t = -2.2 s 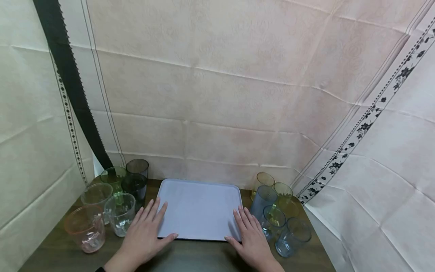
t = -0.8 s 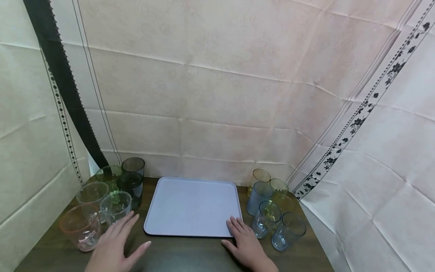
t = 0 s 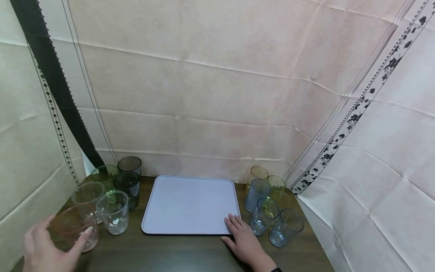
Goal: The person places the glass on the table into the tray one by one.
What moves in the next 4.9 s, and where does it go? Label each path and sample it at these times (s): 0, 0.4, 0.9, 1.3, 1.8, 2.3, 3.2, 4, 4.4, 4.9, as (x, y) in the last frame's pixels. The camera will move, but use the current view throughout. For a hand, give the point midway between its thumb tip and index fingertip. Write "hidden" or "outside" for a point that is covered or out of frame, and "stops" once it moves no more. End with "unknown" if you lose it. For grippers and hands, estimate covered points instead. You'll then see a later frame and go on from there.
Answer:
pink glass: (77, 229) (76, 229) (78, 229) (77, 232) (84, 237) (105, 240) (137, 218) (157, 195) (162, 187) (163, 177)
left hand: (67, 225) (67, 221) (72, 219) (73, 223) (84, 226) (105, 227) (136, 208) (154, 188) (159, 179) (161, 168)

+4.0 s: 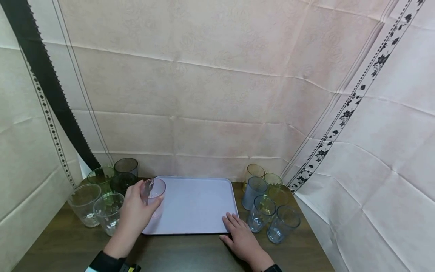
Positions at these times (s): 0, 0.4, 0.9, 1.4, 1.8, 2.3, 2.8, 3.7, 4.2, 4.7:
pink glass: (154, 195) (159, 188) (160, 177) (160, 170) stops
left hand: (151, 189) (155, 180) (158, 169) (158, 163) (157, 162) (158, 162) (159, 161) (157, 193) (143, 219) (124, 222)

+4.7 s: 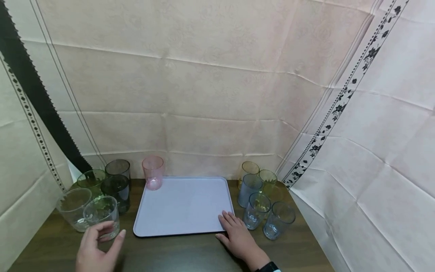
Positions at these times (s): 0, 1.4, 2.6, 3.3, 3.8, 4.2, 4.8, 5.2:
clear glass: (103, 217) (102, 217) (134, 205) (145, 197) (149, 191) stops
left hand: (116, 226) (96, 214) (130, 201) (141, 191) (144, 185) (143, 184) (142, 184) (142, 187)

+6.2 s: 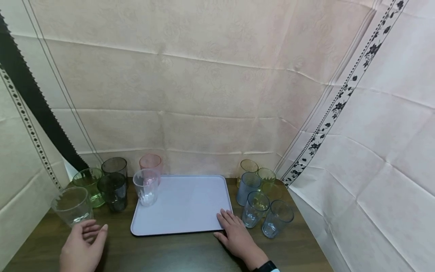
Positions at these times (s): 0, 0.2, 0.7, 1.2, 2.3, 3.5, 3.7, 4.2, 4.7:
clear glass: (74, 208) (74, 208) (74, 208) (74, 208) (79, 211) (130, 209) (134, 209) (138, 210) (139, 210)
left hand: (99, 221) (88, 224) (62, 217) (65, 205) (72, 203) (126, 200) (130, 201) (135, 203) (136, 203)

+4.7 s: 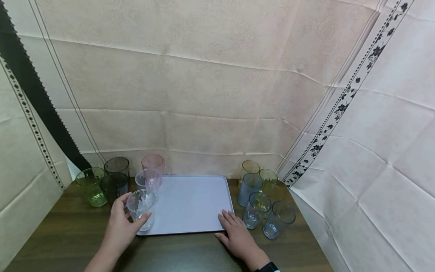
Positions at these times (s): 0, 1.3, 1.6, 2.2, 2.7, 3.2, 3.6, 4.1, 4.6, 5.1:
blue glass: (279, 220) (279, 220) (279, 220) (279, 220) (279, 220) (279, 220) (279, 220) (279, 223) (266, 228) (232, 224)
left hand: (139, 202) (143, 220) stops

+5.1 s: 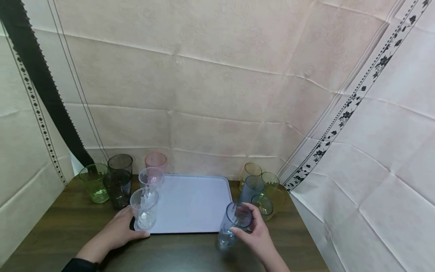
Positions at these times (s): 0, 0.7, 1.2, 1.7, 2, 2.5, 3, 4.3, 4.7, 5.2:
blue glass: (235, 225) (200, 218) (182, 203) (179, 185) (178, 179) (178, 172) stops
right hand: (235, 216) (200, 208) (181, 195) (177, 177) (176, 170) (177, 164) (176, 161) (189, 183) (207, 207) (227, 221)

